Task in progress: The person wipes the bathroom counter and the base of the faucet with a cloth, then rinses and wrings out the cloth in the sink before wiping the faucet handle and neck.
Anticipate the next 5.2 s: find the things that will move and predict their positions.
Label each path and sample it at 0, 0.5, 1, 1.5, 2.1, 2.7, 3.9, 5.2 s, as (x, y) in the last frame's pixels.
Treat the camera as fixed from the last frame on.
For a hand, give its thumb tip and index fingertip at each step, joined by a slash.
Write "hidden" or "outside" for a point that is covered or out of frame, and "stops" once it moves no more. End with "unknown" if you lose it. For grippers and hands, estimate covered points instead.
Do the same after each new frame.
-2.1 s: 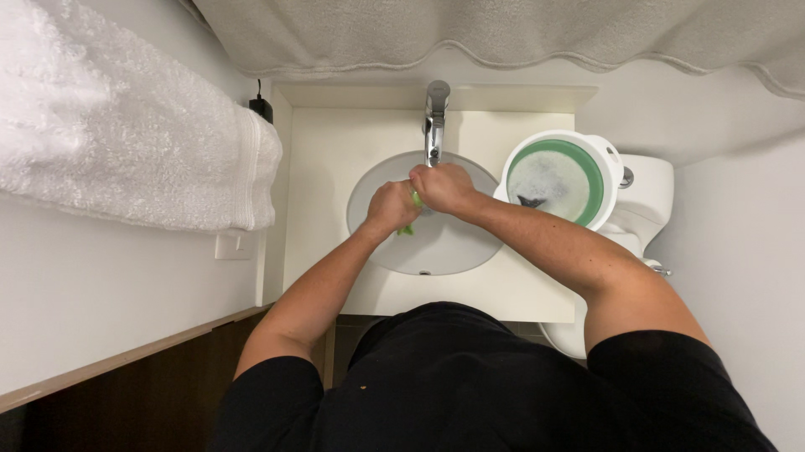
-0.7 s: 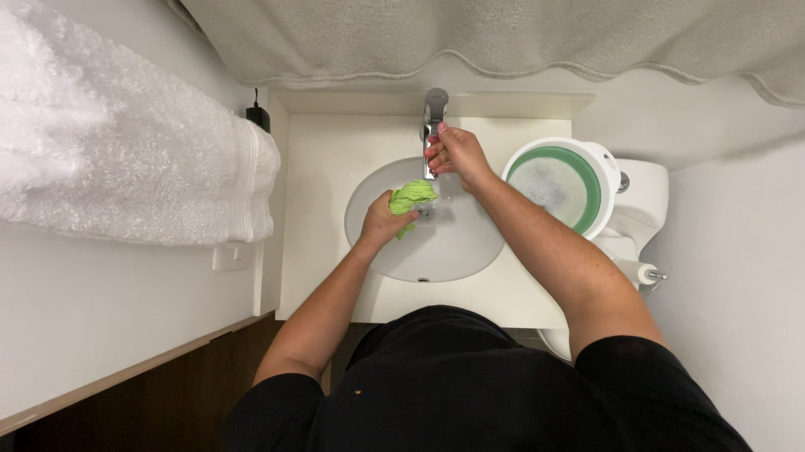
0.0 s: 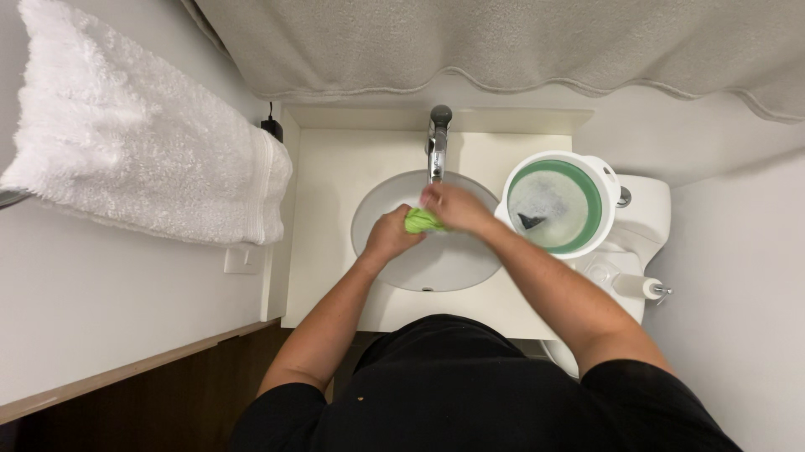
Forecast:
green cloth: (421, 221) (433, 205) (442, 220) (420, 210) (425, 233) (425, 203) (431, 201) (431, 209)
left hand: (425, 235)/(413, 216) (437, 233)/(421, 207) (423, 212)/(431, 198) (431, 203)/(427, 200) (438, 228)/(432, 213) (420, 207)/(406, 202) (418, 203)/(421, 201) (428, 239)/(426, 225)
right hand: (423, 199)/(429, 195) (447, 200)/(433, 208) (439, 204)/(431, 229) (421, 181)/(422, 182) (416, 216)/(421, 197) (432, 211)/(440, 188) (436, 206)/(435, 198) (436, 210)/(437, 226)

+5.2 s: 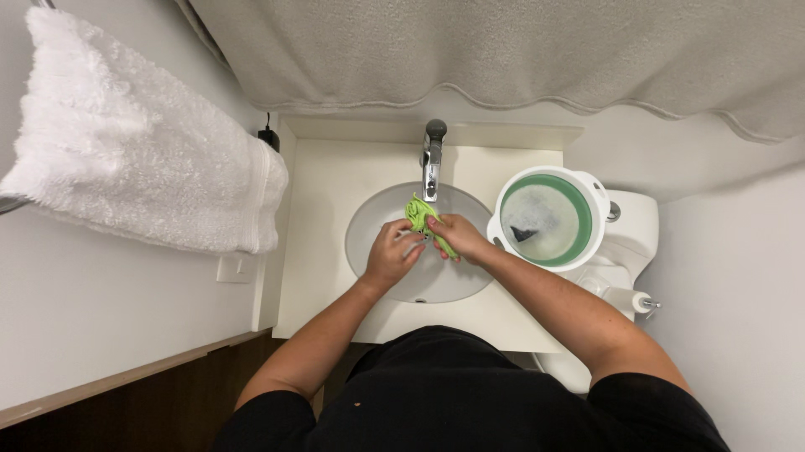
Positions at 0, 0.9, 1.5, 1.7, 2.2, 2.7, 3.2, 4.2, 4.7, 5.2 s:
green cloth: (425, 218) (429, 232) (421, 227) (419, 227) (418, 228) (417, 230) (426, 238) (428, 223) (433, 208) (414, 223)
left hand: (422, 248)/(420, 234) (417, 220)/(419, 217) (422, 231)/(420, 225) (427, 235)/(426, 225) (430, 238)/(425, 229) (426, 240)/(425, 230) (424, 246)/(423, 221) (329, 207)/(334, 210) (418, 227)/(426, 221) (365, 220)/(339, 204)
right hand: (430, 219)/(431, 235) (426, 245)/(426, 234) (432, 229)/(419, 208) (429, 233)/(418, 208) (425, 236)/(416, 211) (425, 235)/(413, 214) (434, 243)/(428, 219) (499, 197)/(478, 196) (486, 177)/(446, 173) (478, 225)/(472, 204)

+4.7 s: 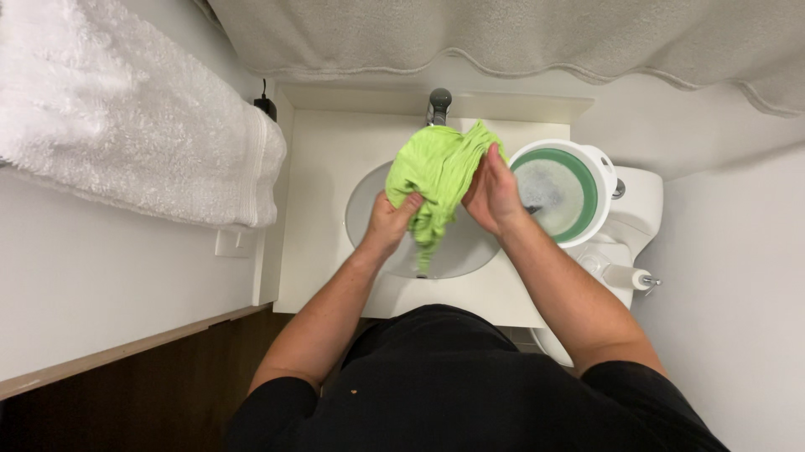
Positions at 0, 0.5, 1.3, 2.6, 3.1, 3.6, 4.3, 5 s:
green cloth: (436, 176) (416, 191) (417, 189) (420, 157) (419, 162) (419, 161) (422, 156) (428, 142)
left hand: (421, 196)/(428, 189) (366, 187)/(339, 169) (333, 164)/(336, 164) (377, 157)/(366, 153) (358, 176)/(350, 173) (396, 194)/(394, 180) (386, 189)/(387, 185) (431, 148)/(426, 139)
right hand: (495, 144)/(452, 139) (481, 196)/(476, 173) (503, 182)/(503, 179) (413, 183)/(425, 147) (419, 167)/(413, 148) (424, 148)/(431, 144) (422, 145)/(445, 138) (416, 150)/(436, 139)

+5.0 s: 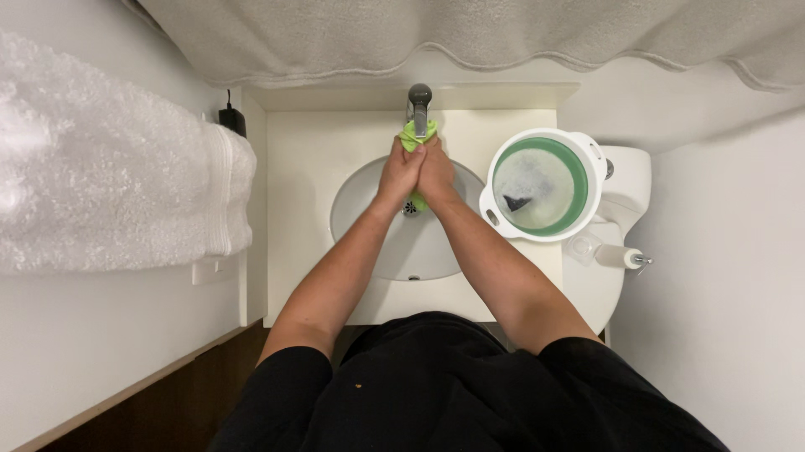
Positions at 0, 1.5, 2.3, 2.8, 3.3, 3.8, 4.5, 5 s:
green cloth: (416, 142) (412, 182) (420, 137) (425, 122) (416, 124) (419, 116) (384, 117) (392, 131)
left hand: (420, 148)/(414, 139) (407, 186)/(395, 161) (426, 124)/(433, 105) (417, 91)/(425, 92) (401, 130)/(400, 113) (403, 108)/(405, 89) (423, 114)/(425, 110) (385, 136)/(382, 111)
right hand: (405, 150)/(425, 138) (424, 200)/(436, 172) (445, 157)/(454, 125) (443, 155)/(451, 126) (445, 148)/(438, 130) (439, 145)/(434, 130) (407, 174)/(440, 137) (448, 161)/(466, 113)

